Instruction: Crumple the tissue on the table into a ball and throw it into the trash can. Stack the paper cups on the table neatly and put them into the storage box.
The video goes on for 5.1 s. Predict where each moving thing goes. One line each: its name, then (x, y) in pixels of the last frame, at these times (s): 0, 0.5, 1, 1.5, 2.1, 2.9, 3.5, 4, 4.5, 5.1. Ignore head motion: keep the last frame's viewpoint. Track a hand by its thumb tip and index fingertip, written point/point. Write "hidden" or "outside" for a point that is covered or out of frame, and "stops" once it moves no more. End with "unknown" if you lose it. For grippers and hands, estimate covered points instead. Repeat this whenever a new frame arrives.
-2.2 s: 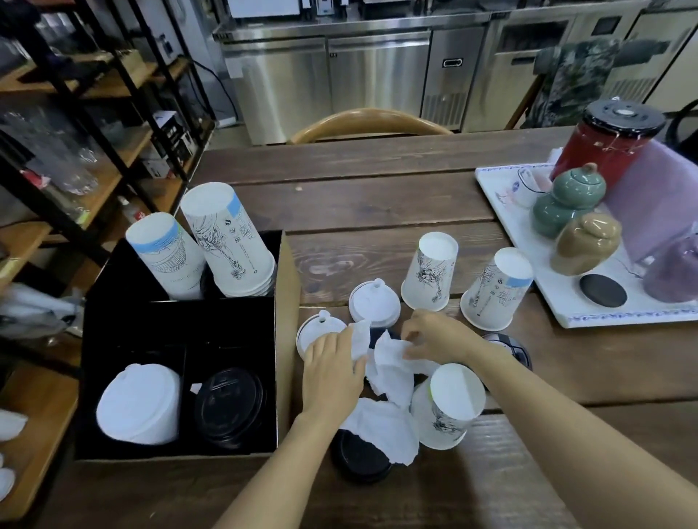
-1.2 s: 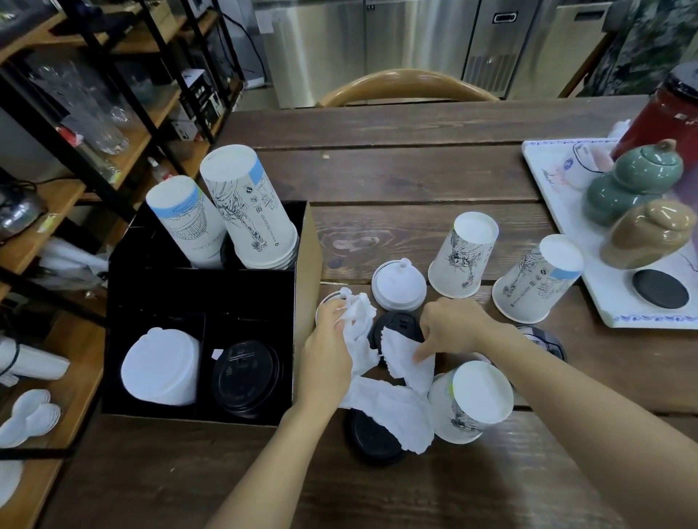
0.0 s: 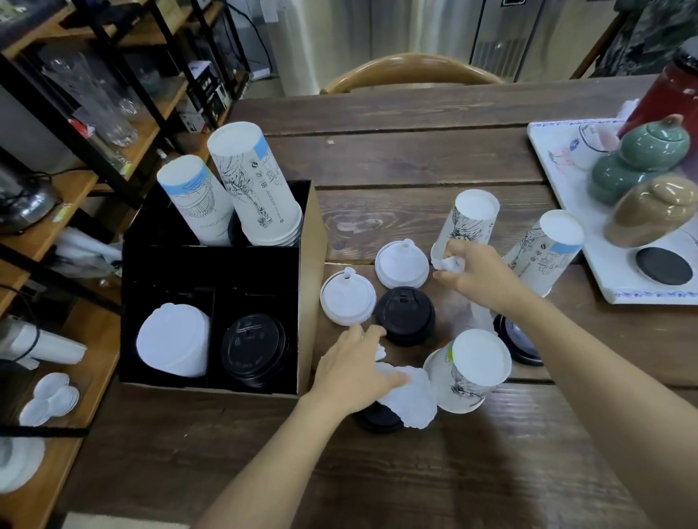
small white tissue: (378, 352) (367, 351) (249, 422) outside outside hidden hidden hidden hidden hidden
small white tissue: (449, 263) (488, 268) (477, 318) outside outside hidden hidden hidden hidden hidden
white tissue piece: (482, 316) (512, 333) (489, 418) outside outside hidden hidden hidden hidden hidden
large white tissue: (409, 396) (387, 347) (284, 489) outside outside outside outside hidden hidden hidden
left hand: (407, 370)/(385, 336) (372, 350)/(369, 356) (278, 411)/(268, 414) outside outside outside outside outside (395, 384)/(368, 316) (495, 395)/(465, 335)
right hand: (437, 271)/(456, 271) (477, 274)/(484, 273) (421, 292)/(453, 331) outside outside outside outside outside (419, 393)/(440, 273) (451, 389)/(464, 319)

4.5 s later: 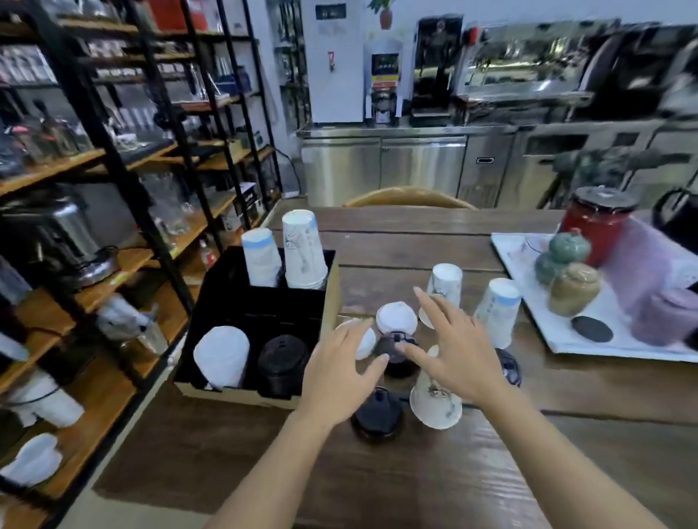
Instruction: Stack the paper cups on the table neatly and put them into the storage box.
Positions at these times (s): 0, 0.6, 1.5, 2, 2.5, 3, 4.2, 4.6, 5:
printed white paper cup: (436, 395) (438, 386) (458, 246) (439, 291) (433, 299) (481, 227) (493, 321) (475, 269) (396, 189)
printed white paper cup: (442, 291) (442, 291) (442, 291) (442, 291) (431, 307) (472, 241) hidden hidden hidden
printed white paper cup: (497, 313) (497, 313) (497, 313) (497, 313) (497, 313) (497, 313) (487, 333) (466, 290) (376, 222)
left hand: (387, 351)/(372, 314) (457, 386)/(438, 349) (455, 235)/(452, 208) (426, 281)/(438, 263) (422, 273)/(429, 279) (462, 199)/(476, 207) (480, 296)/(487, 308) (456, 252)/(467, 265) (363, 177)/(377, 184)
right hand: (400, 342)/(414, 285) (426, 375)/(436, 337) (446, 223)/(467, 202) (429, 277)/(447, 260) (424, 307)/(439, 283) (468, 236)/(487, 211) (487, 339)/(493, 309) (463, 292)/(470, 262) (376, 219)/(392, 190)

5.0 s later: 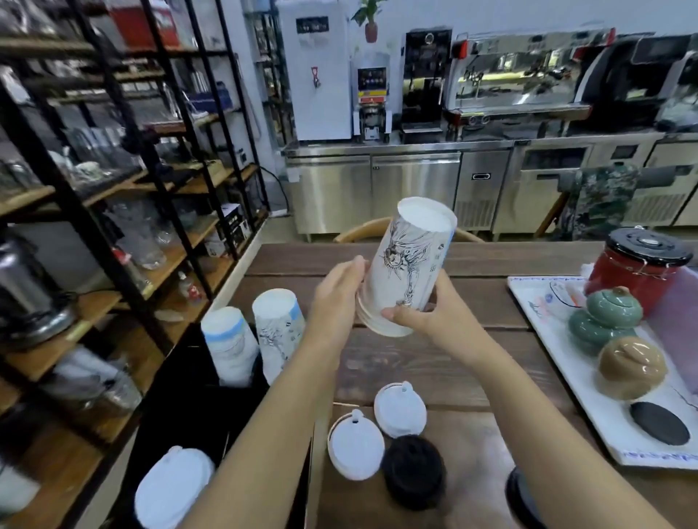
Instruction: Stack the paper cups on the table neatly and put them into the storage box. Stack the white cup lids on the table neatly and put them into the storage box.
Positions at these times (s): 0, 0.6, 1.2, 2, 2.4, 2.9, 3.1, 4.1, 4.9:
printed white paper cup: (407, 264) (273, 269) (281, 326) stops
white cup lid: (400, 410) (400, 410) (400, 410) (400, 410) (401, 402) (390, 385) (389, 395) (383, 430) (385, 401)
white cup lid: (356, 445) (356, 445) (356, 445) (356, 445) (356, 445) (364, 435) (361, 442) (380, 438) hidden
left hand: (364, 259)/(384, 268) (230, 253)/(255, 279) (254, 300)/(272, 330) (392, 404)/(368, 375) (392, 399)/(384, 387) (359, 436)/(347, 399) (364, 467)/(343, 409) (368, 429)/(361, 419) (372, 395)/(362, 397)
right hand: (382, 315)/(402, 266) (254, 319)/(288, 265) (281, 364)/(288, 323) (388, 404)/(426, 375) (397, 407)/(401, 388) (403, 381)/(406, 370) (403, 392)/(404, 379) (394, 414)/(387, 407) (389, 379)/(395, 381)

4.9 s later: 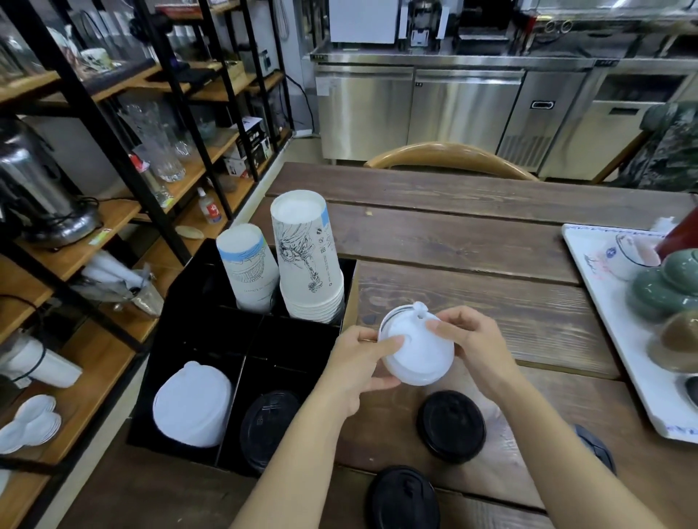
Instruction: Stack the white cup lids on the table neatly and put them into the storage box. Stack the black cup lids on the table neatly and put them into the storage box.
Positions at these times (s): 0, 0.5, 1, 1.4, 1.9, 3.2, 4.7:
white cup lid: (416, 345) (313, 360) (193, 376) (193, 382) (194, 384) (189, 390) (189, 390)
black cup lid: (450, 425) (450, 425) (450, 425) (450, 425) (450, 425) (450, 419) (404, 507)
left hand: (403, 338)/(390, 337) (276, 356)/(273, 360) (147, 386)/(146, 375) (156, 394)/(149, 385) (153, 395)/(154, 387) (435, 417)/(417, 393) (390, 493)/(380, 468)
right hand: (424, 322)/(430, 326) (322, 341)/(332, 340) (196, 361)/(212, 360) (204, 367)/(212, 368) (200, 374)/(213, 368) (459, 423)/(468, 408) (420, 501)/(422, 495)

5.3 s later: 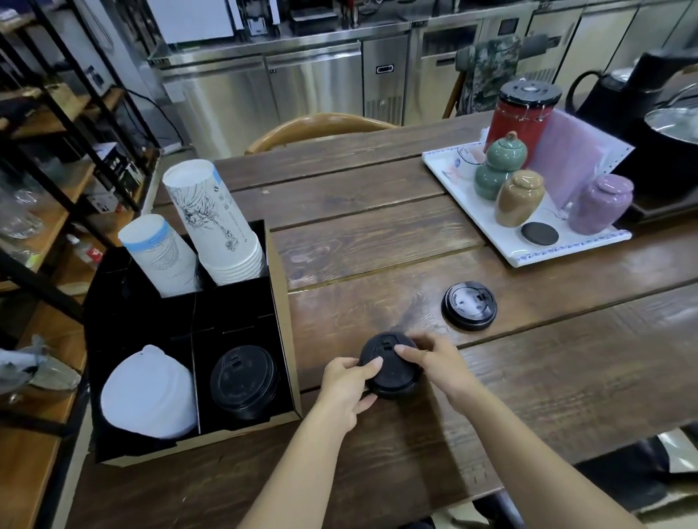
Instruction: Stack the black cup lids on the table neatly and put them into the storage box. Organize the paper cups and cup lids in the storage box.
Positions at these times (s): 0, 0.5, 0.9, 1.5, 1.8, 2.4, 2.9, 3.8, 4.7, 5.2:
black cup lid: (390, 362) (469, 290) (478, 295) (461, 301) (457, 298) (426, 281) (307, 288) (219, 366) stops
black cup lid: (469, 305) (463, 318) (459, 328) (446, 335) (443, 333) hidden hidden hidden hidden hidden
left hand: (382, 362)/(373, 360) (463, 273)/(456, 277) (469, 278)/(467, 281) (456, 301)/(427, 317) (452, 304)/(430, 300) (427, 284)/(415, 282) (293, 278)/(294, 282) (205, 359)/(210, 375) (166, 268)/(155, 249) (206, 212)/(192, 191)
right hand: (395, 345)/(400, 339) (470, 298)/(475, 293) (480, 294)/(489, 302) (465, 296)/(460, 288) (457, 289)/(464, 299) (422, 273)/(428, 265) (310, 269)/(314, 269) (225, 345)/(255, 352) (227, 273)/(233, 241) (214, 262)/(192, 216)

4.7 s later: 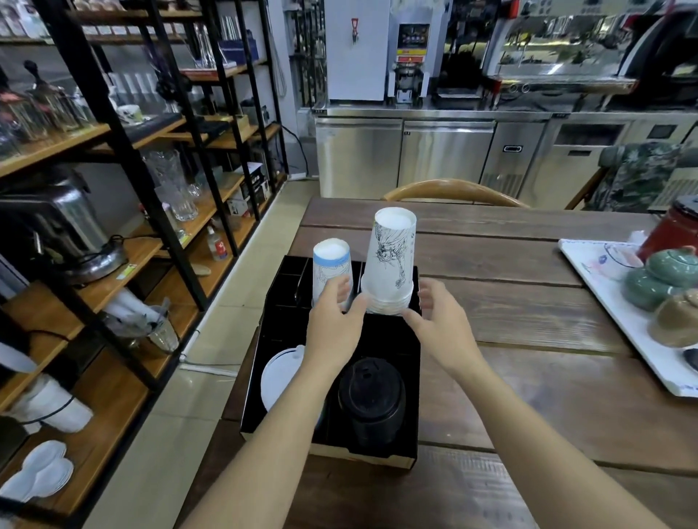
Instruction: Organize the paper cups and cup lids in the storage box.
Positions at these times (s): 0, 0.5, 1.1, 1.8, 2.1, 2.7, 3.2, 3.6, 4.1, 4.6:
black cup lid: (372, 389) (372, 389) (372, 389) (372, 389) (372, 389) (372, 389) (378, 391) (378, 396) (363, 408) (363, 408)
left hand: (363, 290)/(351, 270) (399, 252)/(385, 231) (328, 246)/(315, 244) (316, 252)/(341, 254) (310, 241)/(336, 243) (346, 338)/(345, 324) (361, 370)/(361, 364) (356, 371)/(362, 365) (308, 356)/(306, 340) (279, 378)/(278, 367)
right hand: (401, 308)/(409, 281) (391, 295)/(394, 254) (383, 298)/(376, 276) (320, 286)/(328, 263) (332, 306)/(330, 258) (378, 342)/(379, 334) (394, 373)/(395, 367) (390, 373)/(394, 375) (378, 339)/(384, 329) (306, 360)/(317, 355)

